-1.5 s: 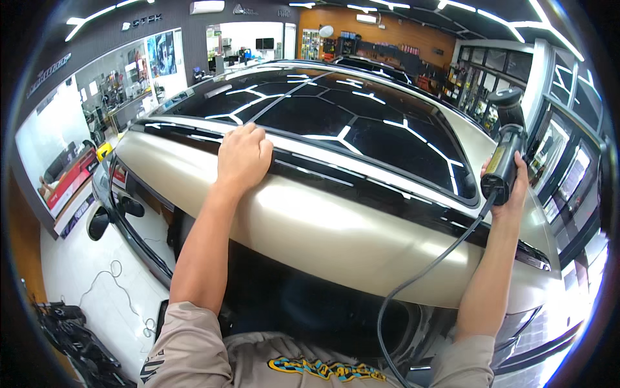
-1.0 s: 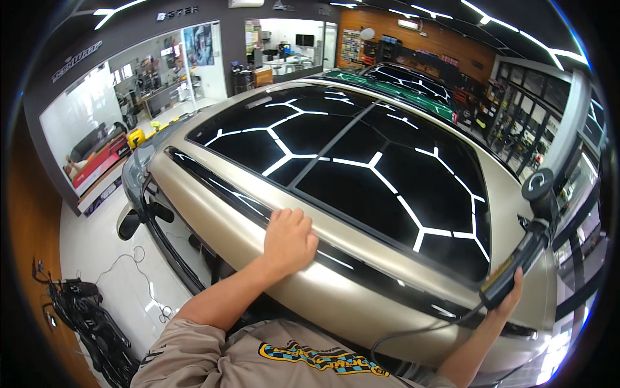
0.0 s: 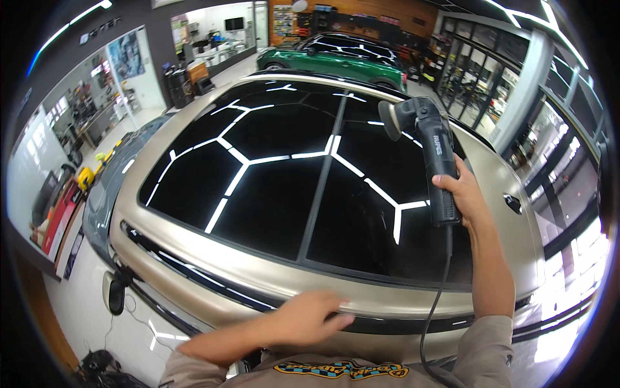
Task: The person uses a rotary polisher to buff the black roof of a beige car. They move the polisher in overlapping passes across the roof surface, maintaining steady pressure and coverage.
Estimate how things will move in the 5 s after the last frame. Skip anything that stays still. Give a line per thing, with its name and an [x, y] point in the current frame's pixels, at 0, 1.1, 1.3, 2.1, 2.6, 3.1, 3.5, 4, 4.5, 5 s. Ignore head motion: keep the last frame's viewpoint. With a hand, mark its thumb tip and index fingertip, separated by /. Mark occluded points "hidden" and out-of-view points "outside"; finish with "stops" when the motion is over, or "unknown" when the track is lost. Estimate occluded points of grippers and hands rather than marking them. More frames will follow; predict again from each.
black corded rotary polisher: [434, 155] [306, 133] [246, 120] [295, 121] [430, 155] [479, 231] [436, 265] [431, 183] [393, 190] [226, 151]
left hand: [349, 322]/[346, 301] [236, 153]/[236, 153] [158, 143]/[160, 144] [165, 157]/[167, 159] [165, 162]/[168, 165] [164, 161]/[166, 163] [186, 157]/[189, 159] [183, 159]/[188, 161] [178, 156]/[182, 158] [135, 150]/[141, 148]
right hand: [434, 180]/[441, 153] [317, 189]/[338, 127] [252, 148]/[262, 110] [298, 144]/[312, 112] [421, 176]/[442, 156] [465, 261]/[491, 235] [424, 324]/[458, 277] [423, 210]/[448, 181] [391, 250]/[421, 202] [243, 182]/[245, 137]

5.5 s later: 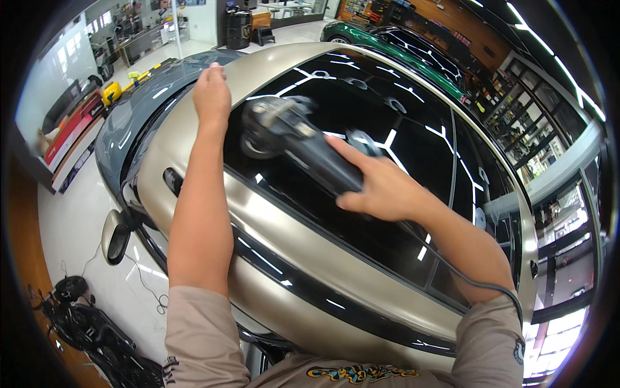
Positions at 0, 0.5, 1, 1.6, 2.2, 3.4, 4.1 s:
black corded rotary polisher: [305, 150] [414, 210] [413, 202] [421, 227] [414, 208] [440, 212] [361, 73]
left hand: [214, 64]/[223, 71] [480, 336]/[497, 326] [494, 374]/[508, 359] [454, 229]/[434, 196] [404, 164]/[400, 150] [429, 157]/[417, 148] [255, 74]/[251, 74]
right hand: [344, 202]/[332, 135] [433, 272]/[444, 210] [434, 264]/[442, 202] [427, 275]/[441, 211] [430, 257]/[421, 186] [452, 269]/[467, 214] [356, 86]/[367, 65]

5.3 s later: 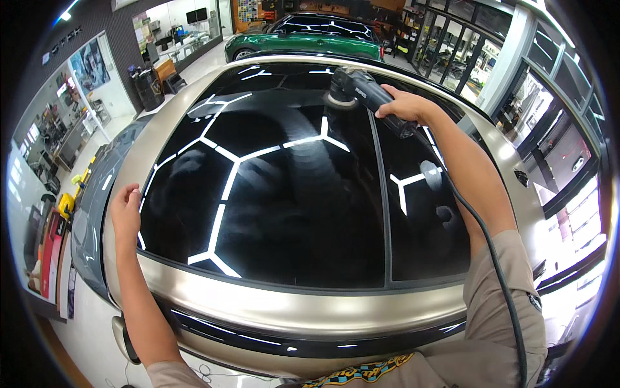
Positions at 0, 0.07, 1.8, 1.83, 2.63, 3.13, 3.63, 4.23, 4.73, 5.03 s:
black corded rotary polisher: [368, 95] [370, 97] [414, 189] [414, 177] [402, 257] [196, 227] [150, 207] [199, 111] [205, 133] [221, 106]
left hand: [136, 190]/[138, 186] [136, 191]/[138, 187] [136, 189]/[140, 186] [136, 190]/[139, 187] [116, 201]/[118, 196] [188, 298]/[186, 310] [192, 301]/[189, 313] [197, 309]/[192, 317] [191, 307]/[188, 318] [191, 307]/[188, 318]
right hand: [378, 116]/[379, 87] [383, 120]/[383, 90] [447, 245]/[449, 183] [445, 232]/[446, 172] [446, 314]/[445, 251] [263, 267]/[227, 198] [186, 231]/[164, 178] [211, 126]/[210, 94] [232, 145]/[221, 106] [234, 121]/[236, 88]

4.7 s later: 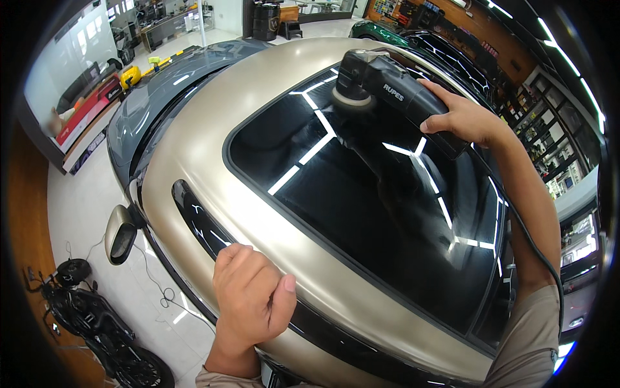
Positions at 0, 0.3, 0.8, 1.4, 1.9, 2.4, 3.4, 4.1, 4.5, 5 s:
black corded rotary polisher: [394, 93] [410, 80] [399, 178] [455, 126] [480, 181] [495, 187] [501, 195] [494, 330] stops
left hand: [290, 277]/[277, 288] [288, 275]/[273, 287] [279, 265]/[265, 278] [274, 263]/[262, 279] [263, 258]/[254, 274] [259, 254]/[252, 270] [268, 243]/[255, 252] [509, 294]/[497, 287] [504, 295]/[491, 288] [503, 300]/[491, 292]
right hand: [426, 127]/[419, 81] [424, 104]/[427, 74] [446, 238]/[442, 159] [471, 175]/[475, 130] [495, 242]/[504, 186] [503, 243]/[514, 193] [507, 251]/[517, 202] [484, 370]/[512, 325] [491, 372]/[515, 326] [492, 373]/[511, 333]

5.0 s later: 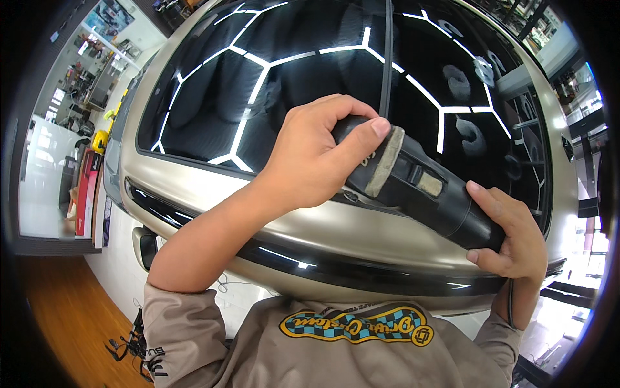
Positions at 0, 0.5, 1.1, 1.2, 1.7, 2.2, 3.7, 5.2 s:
black corded rotary polisher: [417, 184] [420, 181] [425, 185] [424, 184] [395, 176] [400, 175] [296, 150] [302, 142]
left hand: [378, 126]/[371, 125] [386, 127]/[374, 124] [394, 131]/[381, 129] [391, 130]/[378, 129] [354, 122]/[348, 123] [357, 121]/[351, 123] [237, 100]/[256, 101] [214, 88]/[215, 103]
right hand: [474, 257]/[467, 182] [476, 254]/[469, 181] [478, 257]/[472, 182] [476, 257]/[471, 181] [459, 254]/[448, 175] [462, 253]/[450, 173] [386, 215]/[348, 125] [390, 201]/[353, 119]

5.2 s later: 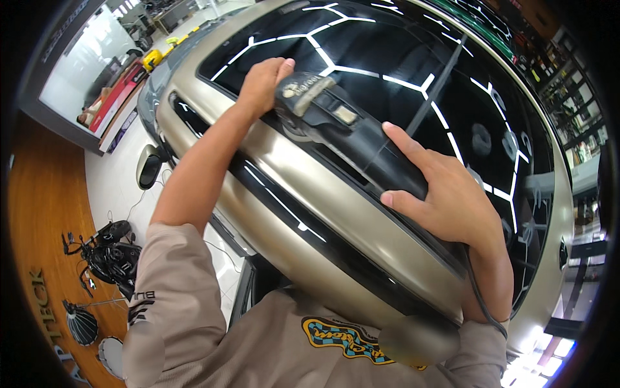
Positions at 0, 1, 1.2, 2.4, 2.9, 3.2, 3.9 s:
black corded rotary polisher: [344, 131] [348, 117] [346, 117] [337, 108] [366, 111] [415, 144] [436, 178]
left hand: [294, 60]/[286, 72] [289, 69]/[306, 66] [295, 71]/[304, 64] [310, 83]/[307, 58] [341, 90]/[335, 60] [394, 127]/[384, 79] [416, 129]/[414, 114]
right hand: [394, 198]/[392, 126] [390, 183]/[392, 112] [389, 187]/[391, 115] [393, 182]/[384, 107] [413, 181]/[405, 104] [443, 218]/[448, 143] [453, 255]/[468, 182]

